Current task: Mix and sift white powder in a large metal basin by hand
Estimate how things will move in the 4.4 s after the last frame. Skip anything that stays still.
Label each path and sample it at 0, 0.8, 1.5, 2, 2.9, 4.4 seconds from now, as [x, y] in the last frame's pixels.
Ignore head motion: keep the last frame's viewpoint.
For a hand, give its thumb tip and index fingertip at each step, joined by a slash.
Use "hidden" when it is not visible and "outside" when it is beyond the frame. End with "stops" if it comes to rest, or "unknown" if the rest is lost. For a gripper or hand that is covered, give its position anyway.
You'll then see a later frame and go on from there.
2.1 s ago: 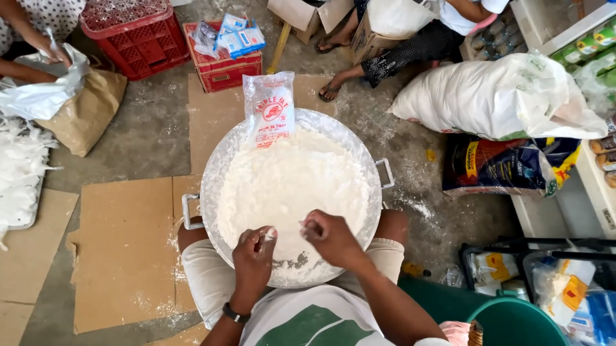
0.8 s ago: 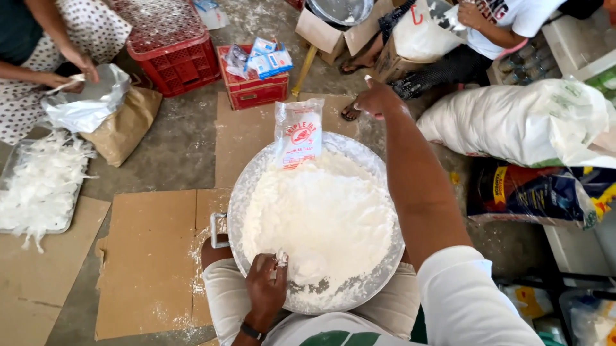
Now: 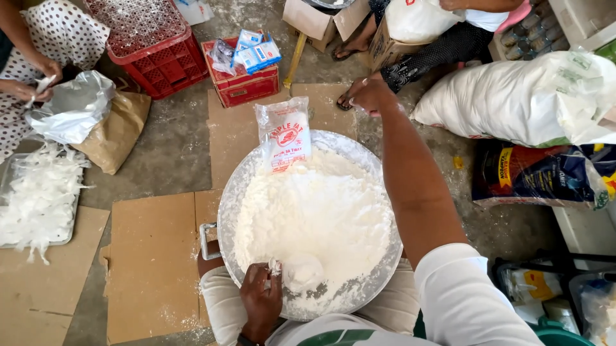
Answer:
left hand: [269, 270]/[274, 271] [269, 271]/[273, 270] [270, 271]/[271, 274] [269, 270]/[270, 269] [284, 267]/[284, 265] [290, 277]/[280, 263]
right hand: [352, 100]/[348, 99] [367, 93]/[375, 95] [353, 89]/[373, 61] [337, 75]/[350, 43] [337, 229]/[334, 223] [343, 262]/[344, 260]

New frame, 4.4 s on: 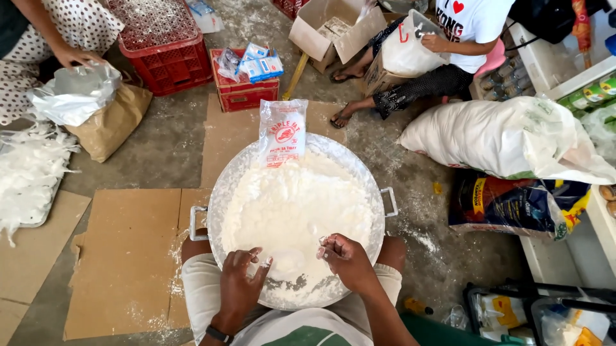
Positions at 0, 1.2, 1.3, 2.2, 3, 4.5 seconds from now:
open cardboard box: [337, 30] hidden hidden hidden [380, 109] [115, 178]
left hand: [268, 264]/[260, 250] [272, 263]/[265, 265] [272, 263]/[266, 264] [266, 259]/[259, 251] [367, 95]/[348, 102] [24, 235]/[26, 232]
right hand: [319, 251]/[320, 251] [322, 252]/[322, 253] [323, 254]/[324, 254] [302, 206]/[302, 209] [320, 235]/[318, 238] [318, 245]/[320, 240]

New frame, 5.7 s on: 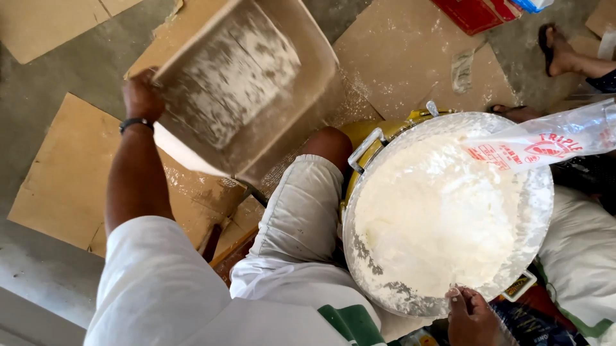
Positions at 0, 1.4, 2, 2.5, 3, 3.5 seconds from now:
open cardboard box: [245, 86] [301, 142] stops
left hand: [152, 87]/[163, 71] [392, 254]/[387, 245] [403, 255]/[398, 250] [413, 257]/[403, 249] [403, 268]/[408, 263] [391, 264]/[412, 258]
right hand: [452, 288]/[453, 290] [428, 295]/[422, 288] [434, 286]/[426, 280] [439, 299]/[435, 295] [424, 253]/[419, 251] [438, 299]/[430, 298]

